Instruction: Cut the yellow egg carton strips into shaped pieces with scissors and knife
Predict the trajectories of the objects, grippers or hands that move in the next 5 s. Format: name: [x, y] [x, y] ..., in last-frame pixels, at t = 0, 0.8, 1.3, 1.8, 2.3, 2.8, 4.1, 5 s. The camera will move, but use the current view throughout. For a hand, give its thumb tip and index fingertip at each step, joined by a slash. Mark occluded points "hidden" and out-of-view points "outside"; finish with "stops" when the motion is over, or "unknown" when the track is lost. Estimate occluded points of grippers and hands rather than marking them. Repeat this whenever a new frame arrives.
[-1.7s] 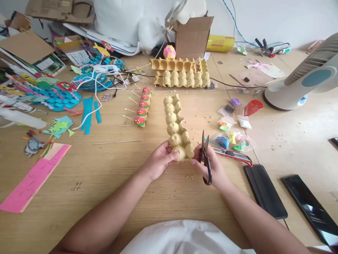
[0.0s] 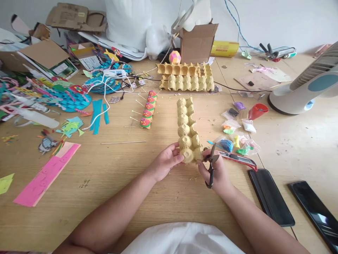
yellow egg carton strip: [189, 131] [183, 127] [184, 133] [182, 133] [183, 135] [183, 135] [182, 138] [182, 140]
black-handled scissors: [211, 164] [210, 155] [202, 157] [200, 163] [215, 150] stops
red utility knife: [239, 158] [239, 158] [239, 158] [239, 158] [239, 158] [223, 154] [228, 179] [214, 185]
left hand: [185, 156]/[187, 143] [183, 153]/[180, 141] [181, 155]/[180, 139] [181, 157]/[181, 142] [183, 160]/[182, 143] [181, 160]/[185, 143] [183, 163]/[187, 147] [189, 168]/[192, 163]
right hand: [198, 162]/[202, 156] [198, 158]/[202, 149] [199, 160]/[202, 151] [203, 164]/[206, 162] [210, 156]/[214, 158] [236, 158]/[230, 155] [236, 185]/[231, 178] [216, 193]/[212, 178]

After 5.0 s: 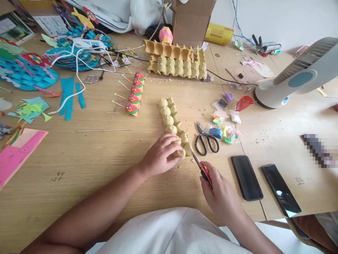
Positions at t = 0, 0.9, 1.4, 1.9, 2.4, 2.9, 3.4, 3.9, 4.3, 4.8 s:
red utility knife: [203, 170] [200, 166] [196, 164] [192, 157] [191, 157] [191, 155] [190, 155] stops
right hand: [204, 177]/[200, 164] [203, 182]/[195, 162] [202, 183]/[193, 163] [199, 181]/[192, 158] stops

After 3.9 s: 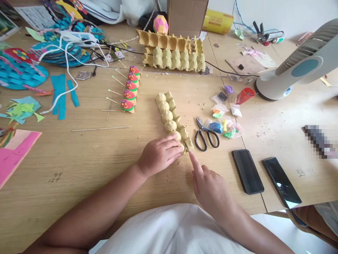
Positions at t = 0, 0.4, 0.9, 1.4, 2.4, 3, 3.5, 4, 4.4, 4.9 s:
right hand: [197, 174]/[192, 153] [198, 175]/[191, 154] [198, 175]/[191, 154] [199, 176]/[191, 156] [198, 173]/[191, 154] [199, 175]/[193, 155] [200, 173]/[193, 155] [208, 174]/[195, 152] [207, 170]/[194, 149] [205, 170]/[193, 149]

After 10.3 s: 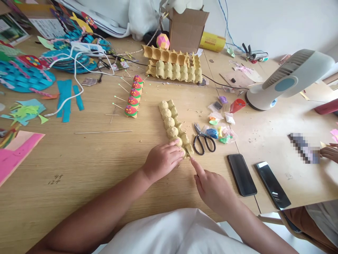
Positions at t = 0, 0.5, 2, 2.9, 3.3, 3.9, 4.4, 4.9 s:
right hand: [197, 175]/[191, 159] [196, 174]/[191, 158] [196, 177]/[191, 160] [193, 166]/[189, 148] [192, 167]/[189, 150] [191, 165]/[188, 150] stops

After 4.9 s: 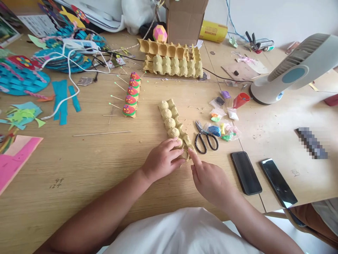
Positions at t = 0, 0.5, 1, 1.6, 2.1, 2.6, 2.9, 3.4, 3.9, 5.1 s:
right hand: [193, 164]/[189, 148] [193, 162]/[189, 146] [193, 165]/[190, 149] [192, 162]/[189, 147] [193, 164]/[190, 148] [193, 165]/[190, 149] [193, 165]/[191, 149] [193, 166]/[190, 149] [194, 164]/[190, 148] [201, 182]/[196, 164]

